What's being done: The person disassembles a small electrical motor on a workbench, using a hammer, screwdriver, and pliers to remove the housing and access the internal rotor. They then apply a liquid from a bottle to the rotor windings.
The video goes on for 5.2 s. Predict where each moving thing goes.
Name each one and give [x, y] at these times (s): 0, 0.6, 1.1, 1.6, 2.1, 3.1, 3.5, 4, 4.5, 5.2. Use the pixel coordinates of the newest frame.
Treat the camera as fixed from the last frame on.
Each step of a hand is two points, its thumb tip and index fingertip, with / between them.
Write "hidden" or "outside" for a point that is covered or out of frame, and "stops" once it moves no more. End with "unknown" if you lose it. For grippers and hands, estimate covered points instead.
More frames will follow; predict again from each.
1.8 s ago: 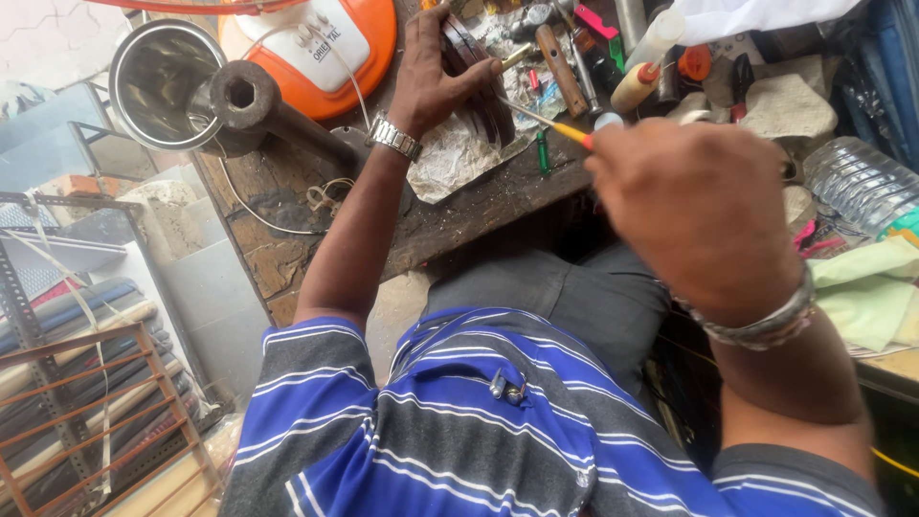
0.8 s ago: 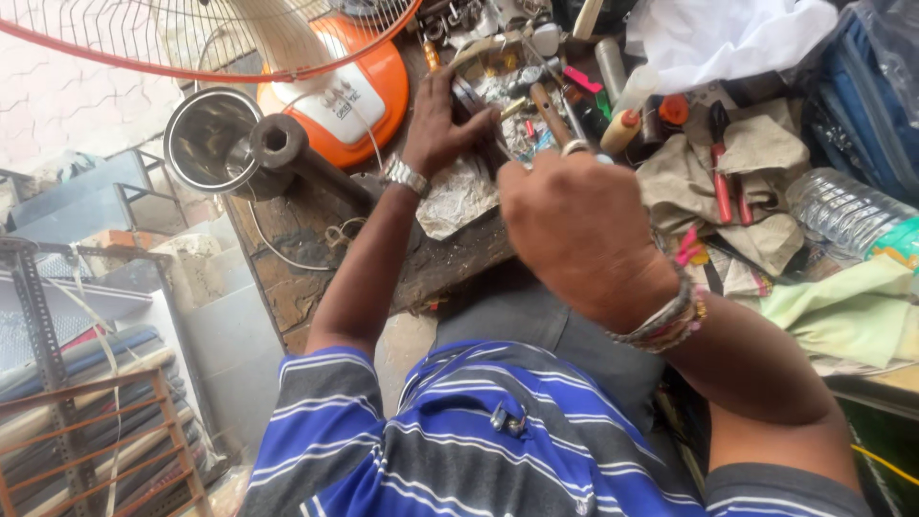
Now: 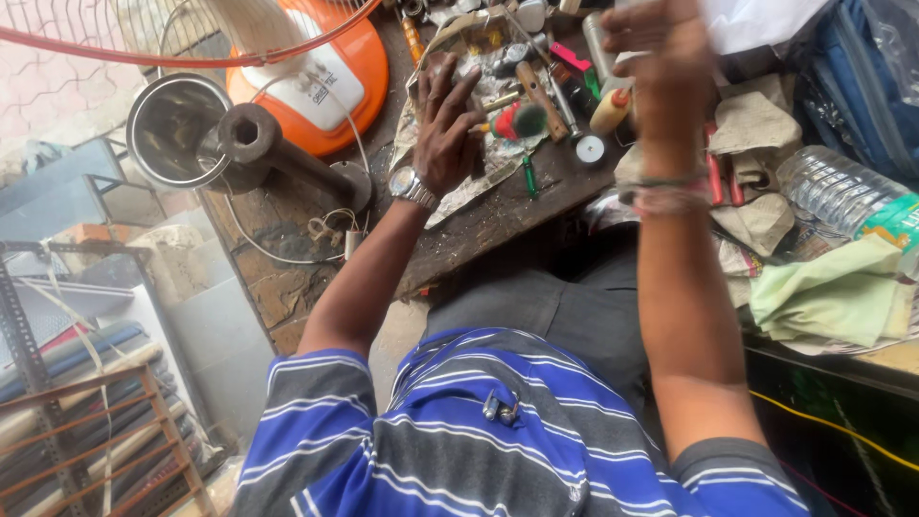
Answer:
long screwdriver with red and green handle: [495, 126] [493, 142] [534, 86] [504, 86] [486, 84] [495, 91] [494, 91] [528, 136] [579, 207] [592, 241]
wooden-handled hammer: [536, 90] [530, 66] [652, 44] [730, 155] [731, 149] [586, 74] [532, 62] [551, 105] stops
round maroon motor cover: [471, 126] [460, 132] [459, 137] [462, 128] [462, 129] [444, 144] [437, 141] [449, 134] [460, 178] [459, 165]
round motor body with copper windings: [452, 122] [440, 126] [438, 132] [442, 126] [442, 127] [426, 142] [420, 141] [437, 141] [460, 182] [460, 170]
left hand: [478, 122]/[482, 122] [477, 108]/[478, 105] [487, 102]/[483, 103] [474, 98]/[474, 96] [464, 97]/[465, 97] [466, 97]/[463, 93] [466, 95]/[466, 91] [505, 138]/[478, 101] [502, 207]/[498, 185] [476, 156]/[433, 114]
right hand: [610, 31]/[613, 32] [540, 90]/[549, 65] [658, 81]/[676, 30] [738, 268]/[799, 202] [700, 237]/[756, 171] [592, 112]/[595, 68] [550, 107]/[551, 87] [523, 140]/[535, 114] [602, 211]/[604, 200] [616, 267]/[610, 242]

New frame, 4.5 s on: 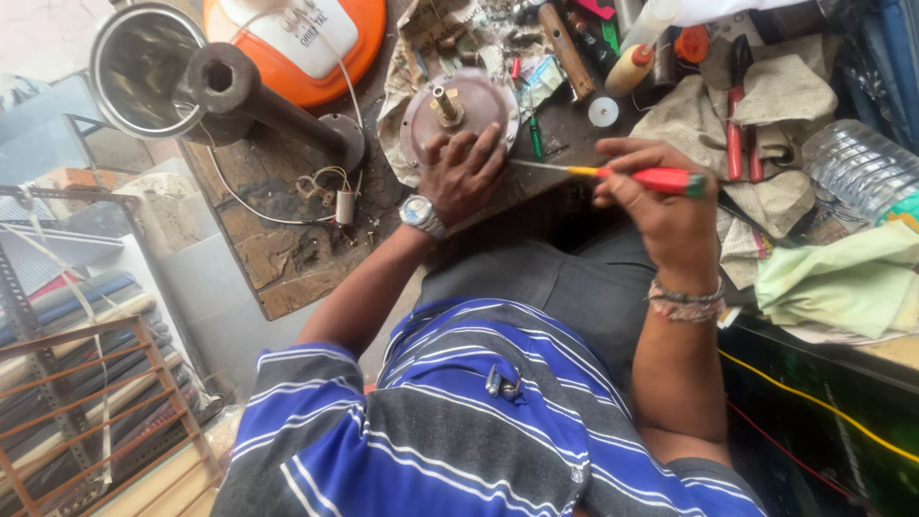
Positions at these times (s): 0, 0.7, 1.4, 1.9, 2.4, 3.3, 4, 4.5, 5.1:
long screwdriver with red and green handle: [592, 171] [599, 209] [554, 160] [622, 180] [546, 121] [586, 152] [622, 163] [639, 149] [620, 114]
round maroon motor cover: [459, 122] [462, 112] [475, 104] [479, 105] [497, 109] [497, 109] [497, 109] [497, 109] [504, 87]
round motor body with copper windings: [459, 128] [472, 116] [474, 110] [474, 108] [496, 100] stops
small green screwdriver: [534, 134] [534, 134] [534, 134] [534, 134] [552, 141] [392, 134] [425, 113] [405, 96] hidden
left hand: [507, 166]/[504, 141] [483, 108]/[438, 58] [485, 97]/[451, 59] [482, 106]/[435, 58] [495, 221]/[475, 189] [406, 131]/[402, 128] [429, 115]/[433, 114] [411, 95]/[411, 94] [445, 83]/[429, 77]
right hand: [616, 176]/[619, 164] [622, 239]/[619, 211] [591, 184]/[594, 189] [633, 212]/[641, 195] [542, 150]/[566, 126] [579, 163]/[581, 146] [625, 173]/[622, 159] [642, 159]/[643, 144] [629, 121]/[632, 124]

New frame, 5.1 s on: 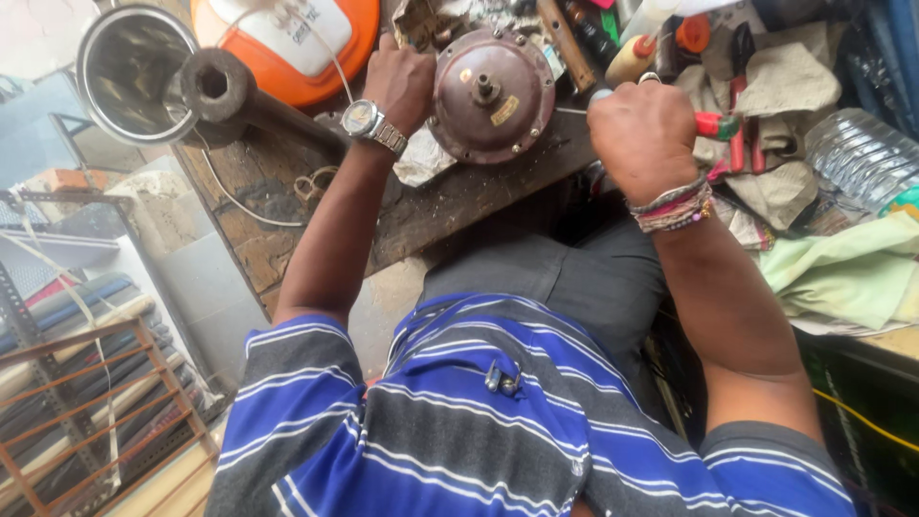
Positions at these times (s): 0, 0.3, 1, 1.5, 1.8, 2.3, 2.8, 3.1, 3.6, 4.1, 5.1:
long screwdriver with red and green handle: [610, 115] [617, 119] [595, 124] [548, 77] [552, 85] [558, 98] stops
round maroon motor cover: [491, 96] [487, 98] [483, 100] [483, 100] [485, 99] [489, 48] [459, 9] [429, 23] stops
small green screwdriver: hidden hidden [556, 120] hidden hidden hidden [550, 101] stops
left hand: [433, 85]/[416, 79] [411, 74]/[405, 87] [563, 127]/[555, 107] [494, 172]/[479, 144] [430, 137]/[411, 116] [414, 69]/[409, 52] [444, 2]/outside [413, 46]/[416, 37] [456, 129]/[430, 108] [454, 110]/[441, 84] [483, 142]/[461, 105]
right hand: [619, 121]/[622, 123] [634, 119]/[629, 120] [600, 143]/[597, 107] [565, 103]/[558, 81] [549, 103]/[554, 88] [572, 62]/[578, 36] [546, 147]/[561, 110] [527, 161]/[527, 138] [546, 131]/[550, 110] [532, 141]/[538, 124] [528, 140]/[539, 122]

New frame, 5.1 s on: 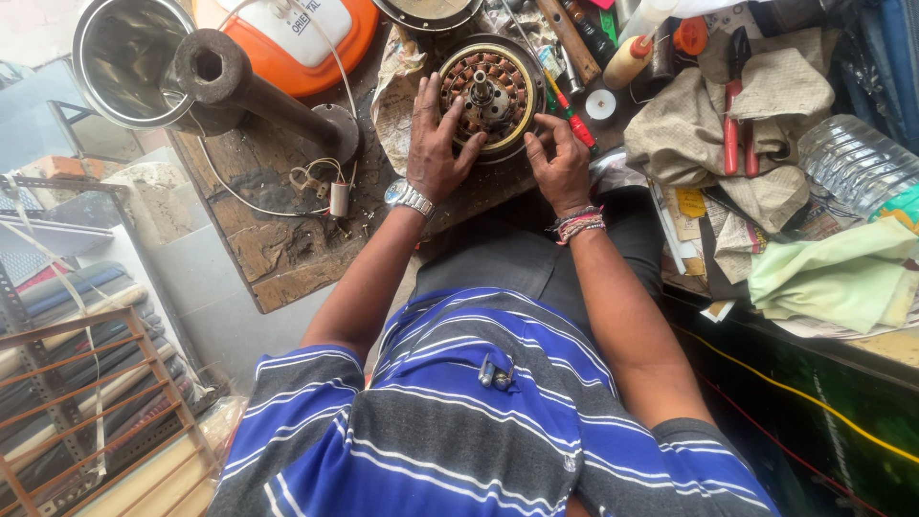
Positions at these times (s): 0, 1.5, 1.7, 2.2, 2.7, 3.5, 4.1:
left hand: [481, 136]/[459, 98] [483, 97]/[472, 73] [484, 90]/[476, 74] [488, 118]/[478, 106] [503, 130]/[497, 114] [503, 118]/[491, 114] [504, 113]/[491, 107]

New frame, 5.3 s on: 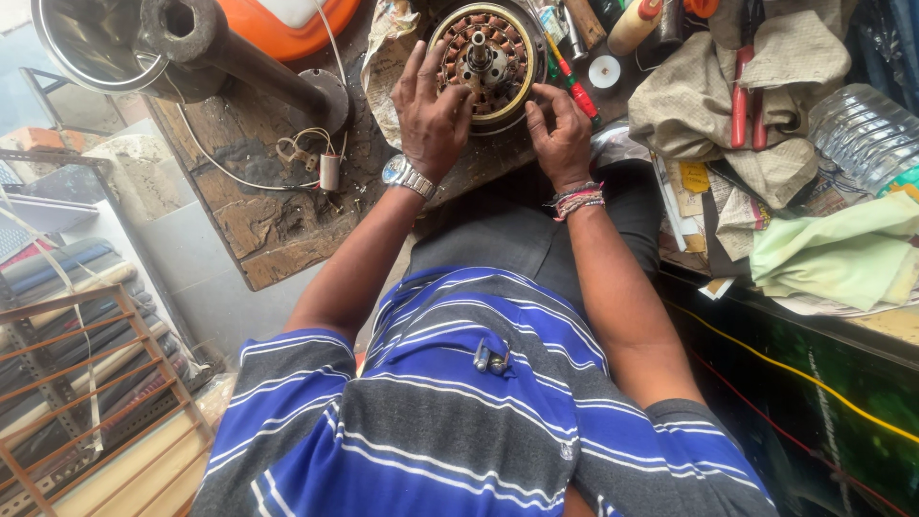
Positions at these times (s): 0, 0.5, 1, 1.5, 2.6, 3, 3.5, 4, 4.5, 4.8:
left hand: [471, 95]/[463, 100] [487, 86]/[492, 76] [489, 87]/[484, 78] [484, 81]/[486, 69] [481, 79]/[485, 69] [488, 79]/[486, 68] [486, 79]/[486, 68] [490, 80]/[486, 67] [491, 79]/[486, 66] [488, 84]/[482, 78]
right hand: [528, 102]/[536, 86] [526, 102]/[536, 86] [526, 101]/[535, 85] [526, 102]/[535, 85] [527, 115]/[508, 76] [524, 114]/[503, 85] [531, 114]/[508, 78] [525, 116]/[511, 77] [524, 115]/[504, 89] [526, 122]/[507, 90]

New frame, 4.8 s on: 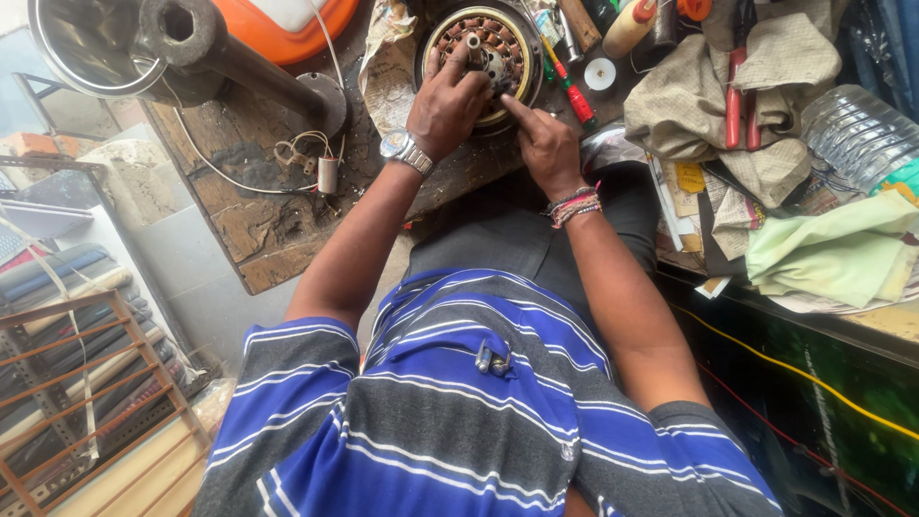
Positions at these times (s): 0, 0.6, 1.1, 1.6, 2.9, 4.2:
beige squeeze bottle with red cap: [629, 27] [629, 27] [629, 27] [629, 27] [631, 28] [532, 78]
left hand: [485, 88]/[480, 82] [487, 73]/[467, 16] [492, 73]/[465, 11] [493, 76]/[467, 50] stops
right hand: [523, 125]/[504, 93] [523, 123]/[510, 93] [524, 122]/[511, 91] [524, 126]/[508, 95] [614, 42]/[652, 28] [521, 93]/[543, 54]

